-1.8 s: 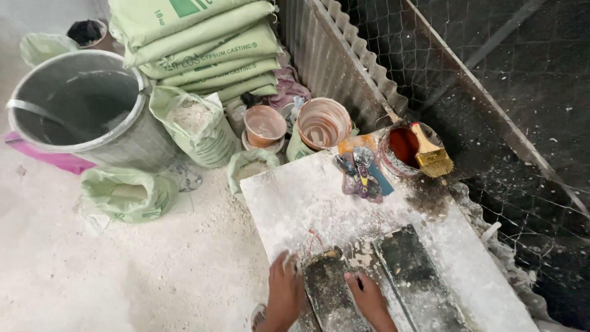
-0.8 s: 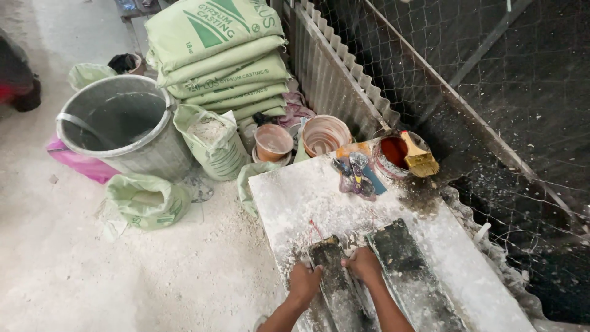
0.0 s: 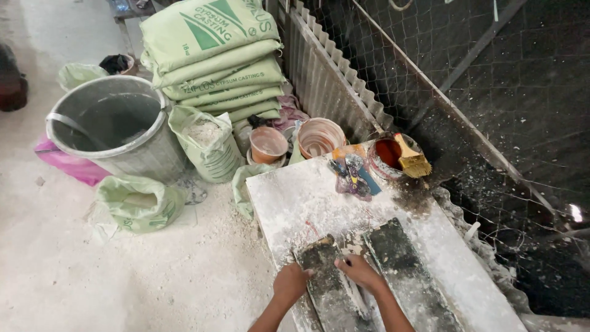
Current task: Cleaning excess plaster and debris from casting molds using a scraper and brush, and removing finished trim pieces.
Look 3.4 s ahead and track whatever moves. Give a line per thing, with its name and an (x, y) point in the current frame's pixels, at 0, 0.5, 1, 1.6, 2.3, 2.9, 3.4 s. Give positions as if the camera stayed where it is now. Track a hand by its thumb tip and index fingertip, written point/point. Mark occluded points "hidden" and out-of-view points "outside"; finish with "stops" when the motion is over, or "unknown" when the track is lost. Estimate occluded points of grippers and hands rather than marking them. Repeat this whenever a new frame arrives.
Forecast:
left hand: (310, 273)/(296, 282) (308, 271)/(296, 277) (316, 273)/(310, 284) (314, 271)/(308, 281) (311, 278)/(300, 284) (317, 279)/(312, 291) (318, 281)/(313, 289)

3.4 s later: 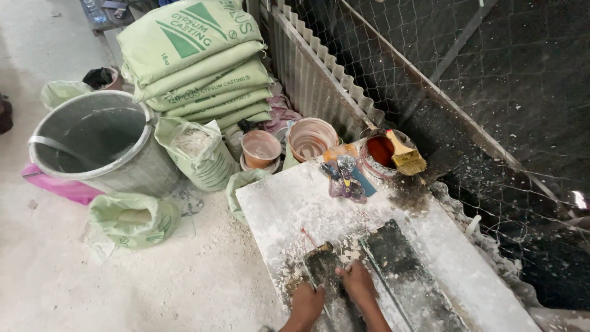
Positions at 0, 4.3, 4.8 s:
long gray plaster-stained casting mold: (334, 290) outside outside
right hand: (339, 269)/(349, 277) outside outside

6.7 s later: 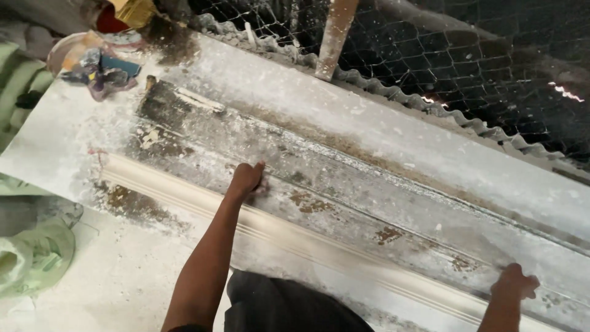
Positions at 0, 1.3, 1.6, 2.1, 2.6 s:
long gray plaster-stained casting mold: (369, 189) (397, 183) stops
long cream plaster trim piece: (341, 256) (341, 256) (341, 256) (341, 256) (443, 311)
left hand: (261, 163)/(259, 184) (265, 242)/(264, 242) (277, 236)/(250, 228) (265, 231)/(255, 225) (276, 232)/(276, 235)
right hand: (513, 266)/(519, 269) outside outside outside outside

